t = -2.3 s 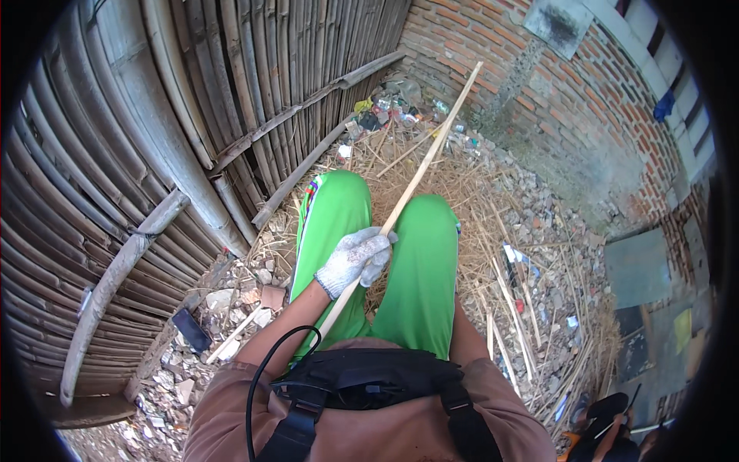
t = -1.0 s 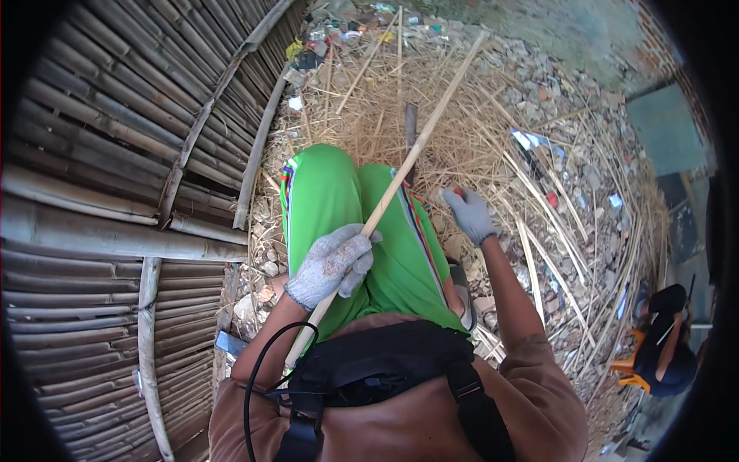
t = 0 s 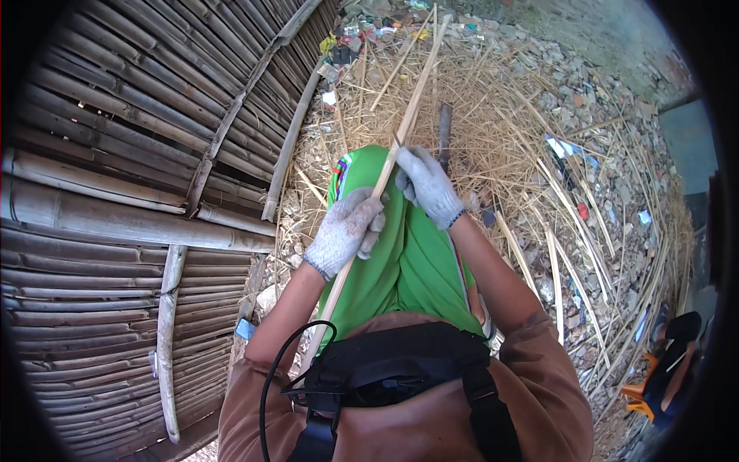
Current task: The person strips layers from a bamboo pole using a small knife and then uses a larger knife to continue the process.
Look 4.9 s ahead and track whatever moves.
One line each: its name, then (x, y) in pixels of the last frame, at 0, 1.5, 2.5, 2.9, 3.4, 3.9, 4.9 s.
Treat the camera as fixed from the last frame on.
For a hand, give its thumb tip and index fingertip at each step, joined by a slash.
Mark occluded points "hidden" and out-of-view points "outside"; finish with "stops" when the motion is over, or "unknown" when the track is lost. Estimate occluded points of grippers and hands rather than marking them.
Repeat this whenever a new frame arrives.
long pale bamboo strip: (380, 185) (385, 193) (385, 207) (364, 223) (377, 203) stops
small red-handled knife: (403, 150) (398, 195) (399, 211) (522, 115) (392, 199) (427, 151) (404, 183)
left hand: (379, 203)/(387, 206) (377, 228)/(380, 238) (377, 244)/(376, 252) (356, 260)/(356, 274) (376, 231)/(371, 240) (365, 242)/(360, 238) (370, 233)/(368, 246)
right hand: (404, 152)/(403, 167) (386, 202)/(405, 197) (390, 220)/(411, 217) (509, 116)/(517, 125) (384, 206)/(404, 206) (444, 146)/(457, 154) (411, 173)/(427, 181)

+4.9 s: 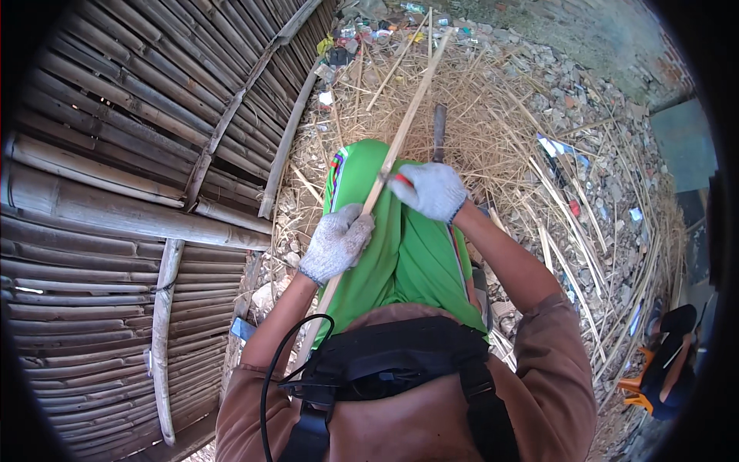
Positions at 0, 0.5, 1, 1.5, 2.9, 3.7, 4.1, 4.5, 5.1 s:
long pale bamboo strip: (375, 192) (388, 177) (378, 189) (368, 181) (361, 188) (473, 211) (493, 210) (468, 192) (476, 201)
small red-handled knife: (401, 178) (427, 168) (392, 189) (467, 134) (524, 121) (499, 209) (533, 194) (511, 186) (523, 183)
left hand: (370, 224)/(368, 238) (372, 227)/(373, 235) (370, 226)/(361, 237) (354, 235)/(357, 245) (337, 254)/(344, 267) (465, 226)/(466, 224) (443, 255)/(442, 257) (438, 233)/(442, 234) (398, 182)/(399, 177)
right hand: (408, 168)/(424, 176) (422, 170)/(427, 175) (384, 195)/(403, 198) (461, 134)/(459, 140) (511, 119)/(513, 122) (482, 197)/(476, 203) (517, 179)/(511, 191) (494, 175)/(489, 189) (506, 164)/(497, 180)

